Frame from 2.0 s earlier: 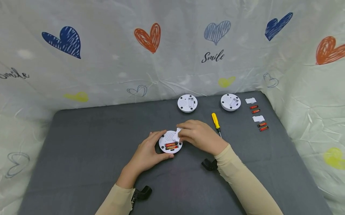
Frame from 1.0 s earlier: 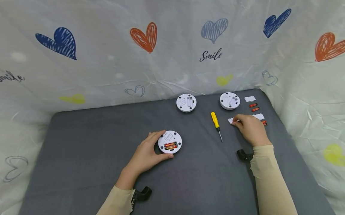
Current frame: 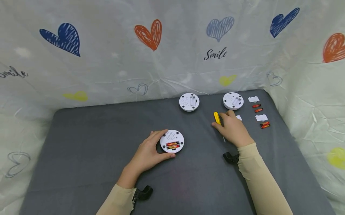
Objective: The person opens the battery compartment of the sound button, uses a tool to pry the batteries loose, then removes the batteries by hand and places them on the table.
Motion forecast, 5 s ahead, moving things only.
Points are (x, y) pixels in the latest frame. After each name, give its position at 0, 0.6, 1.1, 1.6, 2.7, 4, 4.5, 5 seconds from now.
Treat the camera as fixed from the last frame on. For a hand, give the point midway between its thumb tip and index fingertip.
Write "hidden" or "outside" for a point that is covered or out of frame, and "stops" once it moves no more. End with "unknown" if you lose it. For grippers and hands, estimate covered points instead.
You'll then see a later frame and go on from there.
yellow-handled screwdriver: (218, 121) (217, 122) (213, 114) (194, 125) (186, 132) (193, 128) stops
right hand: (205, 119) (204, 121) (201, 114) (185, 122) (178, 131) (187, 122) stops

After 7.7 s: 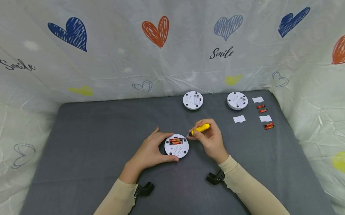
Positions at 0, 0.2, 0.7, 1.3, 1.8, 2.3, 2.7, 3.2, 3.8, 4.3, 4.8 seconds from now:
yellow-handled screwdriver: (196, 131) (197, 130) (198, 129) (199, 129) (199, 128) (201, 129) (207, 124) (216, 120) (215, 129) stops
left hand: (166, 145) (166, 144) (166, 144) (166, 144) (166, 144) (166, 144) (166, 144) (166, 144) (166, 144) (166, 144) (161, 139)
right hand: (185, 129) (187, 126) (187, 126) (189, 125) (190, 124) (189, 121) (197, 113) (203, 111) (200, 120) (200, 119) (184, 131)

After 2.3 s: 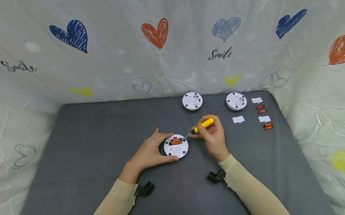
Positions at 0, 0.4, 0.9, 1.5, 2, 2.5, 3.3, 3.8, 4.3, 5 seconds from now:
yellow-handled screwdriver: (199, 128) (206, 124) (215, 120) (214, 129) stops
left hand: (166, 144) (165, 145) (166, 145) (166, 145) (166, 144) (161, 139) (158, 135) (164, 142) stops
right hand: (189, 122) (196, 114) (202, 111) (199, 120) (200, 119) (183, 131) (171, 145) (170, 147) (169, 149) (170, 152)

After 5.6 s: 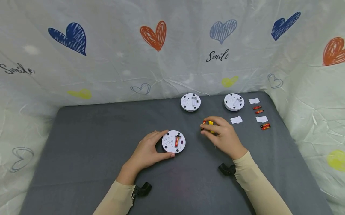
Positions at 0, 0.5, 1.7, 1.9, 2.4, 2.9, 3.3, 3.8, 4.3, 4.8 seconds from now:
red and black battery: (203, 125) (235, 122) (238, 125) stops
right hand: (190, 129) (217, 125) (223, 126) (223, 124) (207, 123) (177, 136) (167, 141) (165, 142) (166, 140) (167, 139)

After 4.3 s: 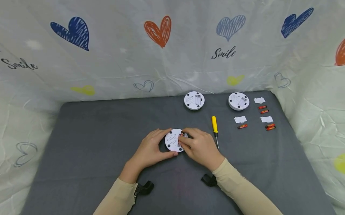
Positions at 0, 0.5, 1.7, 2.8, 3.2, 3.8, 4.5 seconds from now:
white round sound button: (176, 140) hidden (177, 141) (177, 140) (177, 140) (179, 142) (192, 131)
red and black battery: (182, 136) (183, 138) (225, 128) (242, 133) (243, 133) stops
right hand: (169, 138) (169, 138) (212, 128) (229, 130) (226, 127) (173, 149) (184, 134)

